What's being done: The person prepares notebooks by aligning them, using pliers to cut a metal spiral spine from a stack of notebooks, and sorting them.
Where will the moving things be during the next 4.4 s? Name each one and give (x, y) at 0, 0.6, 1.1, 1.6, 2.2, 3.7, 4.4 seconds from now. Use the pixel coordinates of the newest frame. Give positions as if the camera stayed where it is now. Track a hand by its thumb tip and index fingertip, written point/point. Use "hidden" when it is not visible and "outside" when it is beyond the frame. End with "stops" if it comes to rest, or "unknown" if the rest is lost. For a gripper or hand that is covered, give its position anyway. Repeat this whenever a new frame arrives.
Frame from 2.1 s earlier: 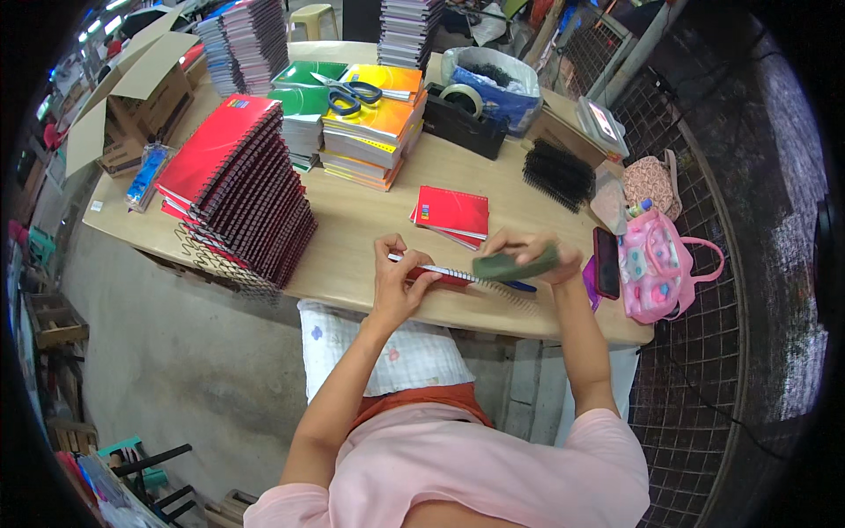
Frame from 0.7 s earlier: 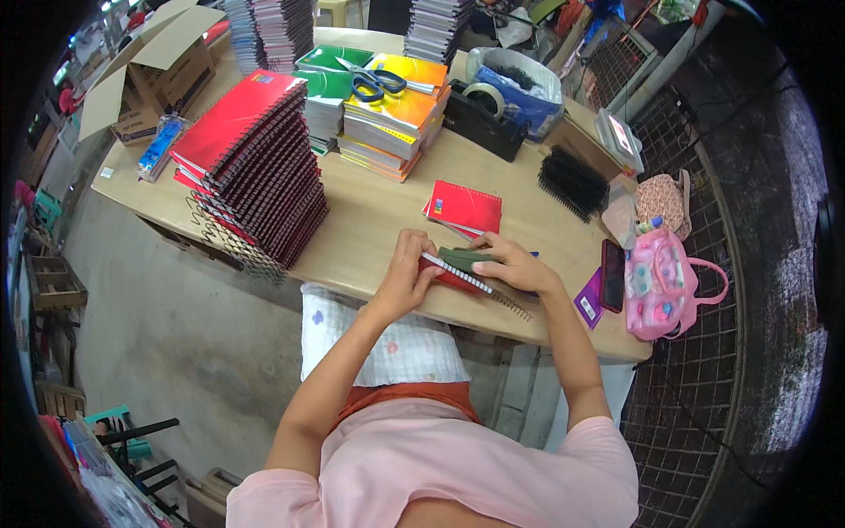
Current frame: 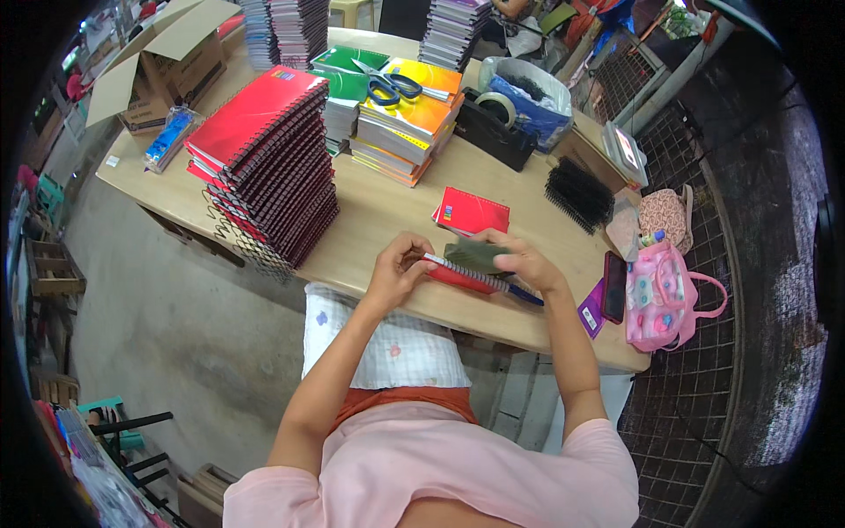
dark green rubber pad: (477, 256) (551, 236) stops
blue-handled cutting pliers: (523, 293) (523, 293) (560, 265) (476, 252) (579, 252) (561, 274) (561, 274)
small red notebook: (461, 277) (463, 275) (453, 279) (452, 293) (295, 51) (252, 110) (252, 110)
small red notebook: (473, 214) (473, 214) (473, 214) (473, 214) (473, 214) (432, 256) (445, 263)
black spiral coil: (469, 273) (474, 256) (467, 262) (472, 280) outside hidden hidden
black spiral coil: hidden hidden hidden hidden hidden (563, 210) (516, 262)
left hand: (435, 268)/(428, 251) (440, 261)/(430, 219) (433, 256)/(418, 216) (439, 265)/(432, 217) (207, 46)/(220, 6) (403, 253)/(417, 234) (436, 256)/(432, 247)
right hand: (484, 262)/(469, 255) (544, 249)/(555, 230) (541, 273)/(555, 250) (483, 256)/(472, 235) (567, 255)/(575, 231) (565, 218)/(560, 203) (503, 260)/(497, 252)

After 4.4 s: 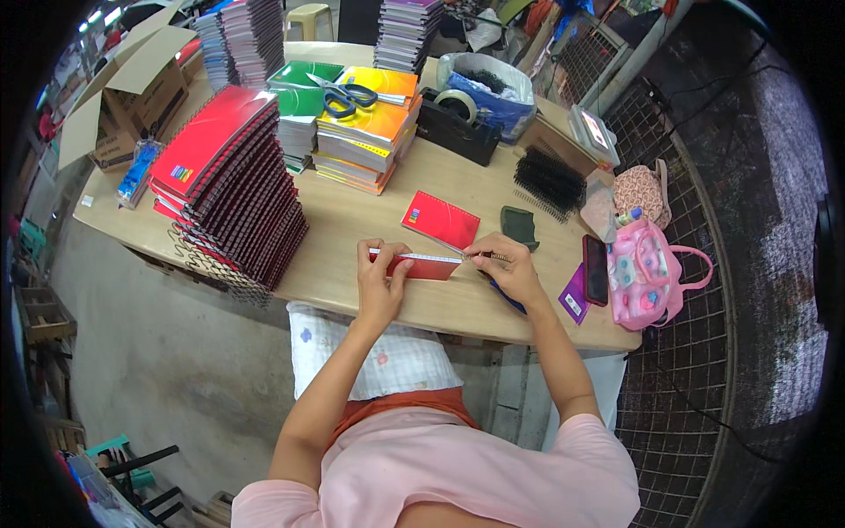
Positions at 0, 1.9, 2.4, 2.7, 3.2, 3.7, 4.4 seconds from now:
black spiral coil: (491, 257) (480, 271) (483, 269) (490, 264) (479, 272) (468, 275) (490, 280)
left hand: (410, 261)/(404, 252) (454, 271)/(450, 255) (453, 268)/(452, 258) (432, 274)/(437, 259) (424, 277)/(439, 262) (432, 275)/(431, 266) (439, 282)/(425, 265)
right hand: (477, 257)/(471, 250) (463, 272)/(460, 260) (468, 272)/(462, 259) (474, 268)/(473, 254) (467, 276)/(464, 265) (459, 279)/(460, 270) (518, 251)/(510, 220)

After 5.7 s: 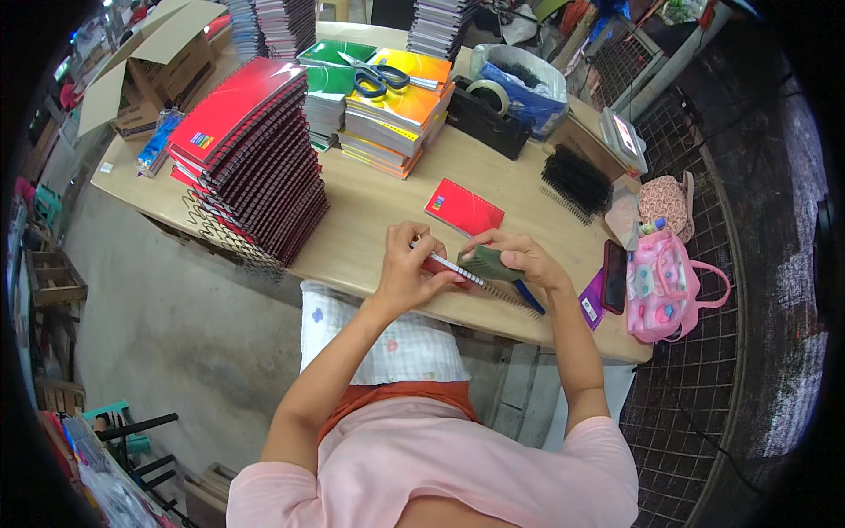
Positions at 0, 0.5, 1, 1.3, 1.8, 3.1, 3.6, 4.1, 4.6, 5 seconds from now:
dark green rubber pad: (491, 264) (487, 255) (472, 254) (455, 252) (446, 241) (538, 224) stops
blue-handled cutting pliers: (526, 293) (526, 293) (526, 293) (526, 293) (526, 293) (460, 253) (574, 228) (492, 281) (506, 279) (506, 279)
small red notebook: (444, 268) (444, 267) (446, 265) (451, 270) (456, 273) (438, 296) (233, 164) (240, 124) (235, 104) (235, 104)
black spiral coil: (495, 289) (493, 295) (485, 289) (472, 277) (469, 269) (462, 281) (238, 155) hidden hidden hidden
left hand: (458, 279)/(438, 255) (436, 259)/(423, 241) (424, 248)/(419, 234) (429, 255)/(425, 238) (429, 259)/(419, 227) (425, 259)/(408, 209) (162, 34)/(187, 3) (316, 63)/(315, 76) (445, 198)/(428, 188) (447, 193)/(436, 172)
right hand: (484, 264)/(471, 262) (502, 241)/(474, 249) (469, 248)/(462, 249) (461, 251)/(460, 245) (451, 234)/(451, 235) (472, 268)/(468, 236) (563, 237)/(570, 206) (495, 287)/(499, 265) (559, 209)/(560, 203) (570, 192)/(573, 180)

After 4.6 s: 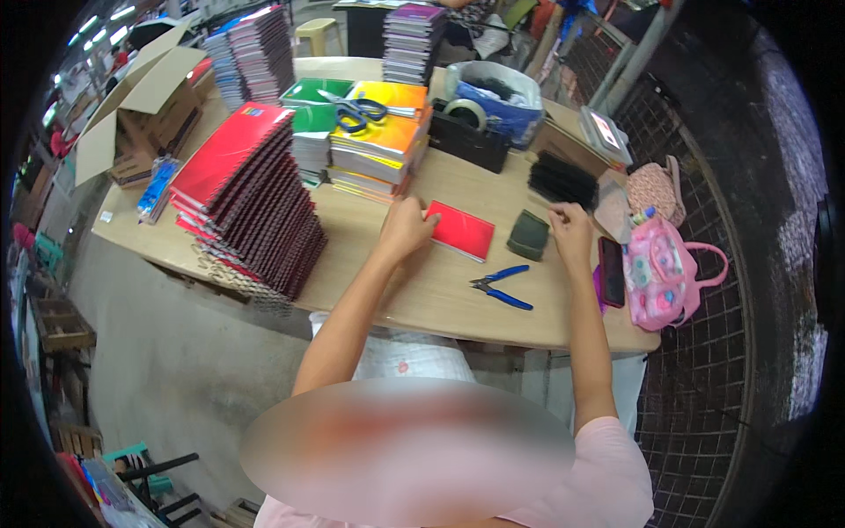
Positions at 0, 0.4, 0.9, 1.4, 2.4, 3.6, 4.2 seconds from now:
dark green rubber pad: (528, 235) (528, 235) (528, 235) (528, 235) (528, 235) (479, 267) (454, 265)
small red notebook: (459, 228) (458, 225) (430, 271) (435, 269) (435, 270) (447, 286) (448, 281)
black spiral coil: hidden (562, 197) (516, 260) (503, 264) (495, 264) (484, 293) (468, 284)
left hand: (439, 221)/(423, 212) (441, 215)/(428, 196) (419, 268)/(417, 257) (424, 265)/(421, 256) (425, 266)/(423, 257) (450, 290)/(422, 261) (444, 282)/(417, 249)
right hand: (550, 216)/(551, 211) (560, 198)/(562, 187) (511, 260)/(503, 249) (485, 265)/(480, 255) (468, 268)/(466, 254) (475, 255)/(466, 266) (448, 264)/(456, 260)

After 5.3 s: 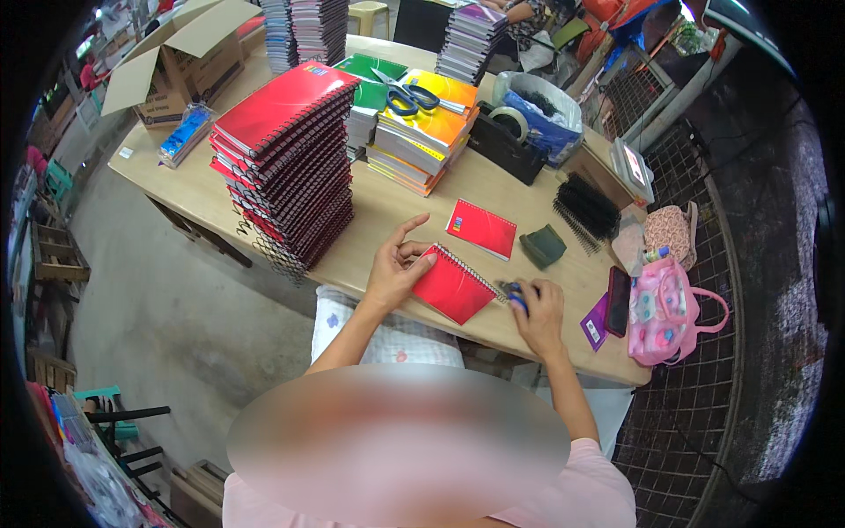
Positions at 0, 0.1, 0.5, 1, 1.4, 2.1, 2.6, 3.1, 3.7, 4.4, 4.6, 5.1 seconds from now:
dark green rubber pad: (541, 246) (541, 246) (541, 246) (541, 246) (541, 246) (541, 246) (541, 246) (541, 246) (541, 246) (537, 243) (529, 244) (503, 263)
blue-handled cutting pliers: (516, 294) (547, 279) (482, 253) (588, 231) (538, 289) (531, 304) stops
small red notebook: (453, 285) (452, 287) (454, 297) (453, 201) (275, 102) stops
small red notebook: (481, 228) (481, 228) (481, 228) (481, 228) (481, 228) (488, 227) (454, 252) (460, 255) (459, 259) (456, 264) (455, 264) (463, 268)
black spiral coil: (471, 272) (470, 274) (474, 285) (454, 154) (293, 119) hidden hidden hidden hidden hidden hidden hidden
black spiral coil: hidden hidden hidden hidden hidden hidden (577, 223) (522, 257) (511, 260) (519, 275) (509, 282) (509, 289)
left hand: (435, 260)/(422, 216) (435, 260)/(423, 215) (443, 268)/(432, 218) (380, 187)/(386, 139) (207, 107)/(208, 81) (462, 227)/(461, 214) (439, 256)/(444, 239) (445, 246)/(443, 237) (445, 245)/(441, 238) (453, 259)/(438, 245) (460, 266)/(437, 240) (466, 269)/(441, 244)
right hand: (518, 300)/(526, 276) (527, 290)/(541, 267) (488, 267)/(480, 236) (575, 246)/(580, 223) (530, 297)/(535, 279) (577, 225)/(582, 214) (587, 220)/(588, 211) (513, 255)/(510, 243) (502, 263)/(499, 255) (530, 251)/(537, 229) (530, 252)/(508, 242) (509, 258)/(493, 257)

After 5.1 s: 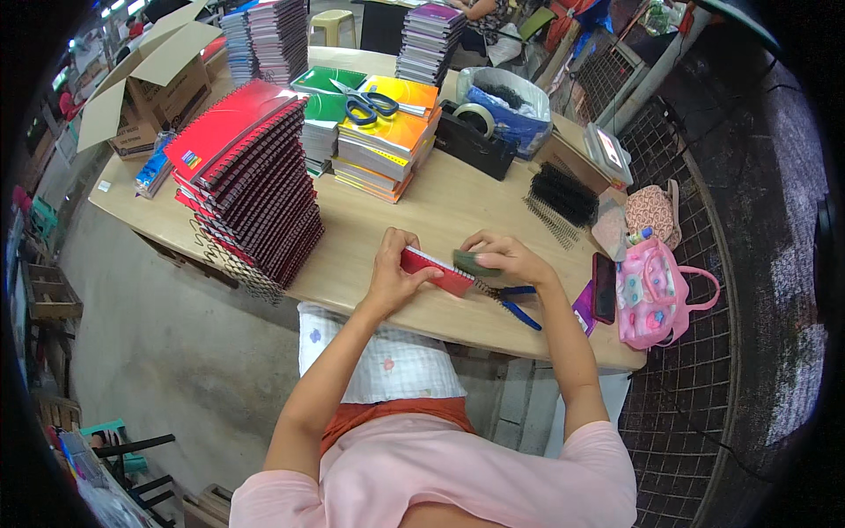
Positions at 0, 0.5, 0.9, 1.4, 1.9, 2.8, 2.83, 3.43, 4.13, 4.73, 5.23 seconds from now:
dark green rubber pad: (477, 263) (467, 258) (453, 258) (451, 246) (449, 254) (438, 248) (441, 243) (464, 226) stops
blue-handled cutting pliers: (514, 300) (514, 300) (514, 300) (514, 300) (514, 300) (514, 300) (514, 300) (511, 300) (454, 258) (447, 261) (468, 255)
small red notebook: (437, 272) (436, 270) (438, 272) (436, 268) (438, 273) (443, 277) (442, 277) (430, 282) (436, 303) (427, 312) (441, 307)
black spiral coil: (486, 288) (474, 278) (469, 279) (455, 266) (462, 279) (453, 271) (450, 268) (444, 265) (441, 279) (446, 292) (460, 290)
left hand: (441, 272)/(413, 249) (443, 272)/(415, 250) (442, 275)/(415, 249) (405, 254)/(396, 230) (416, 261)/(411, 245) (412, 263)/(404, 242) (412, 264)/(403, 241) (402, 261)/(380, 217) (417, 276)/(375, 218) (408, 273)/(365, 218) (419, 269)/(377, 210)
right hand: (483, 257)/(466, 257) (468, 258)/(467, 243) (454, 259)/(454, 252) (448, 244)/(449, 242) (450, 254)/(447, 251) (435, 246)/(435, 246) (439, 241)/(436, 245) (512, 305)/(525, 281) (446, 277)/(455, 245) (461, 269)/(443, 247) (482, 252)/(465, 232)

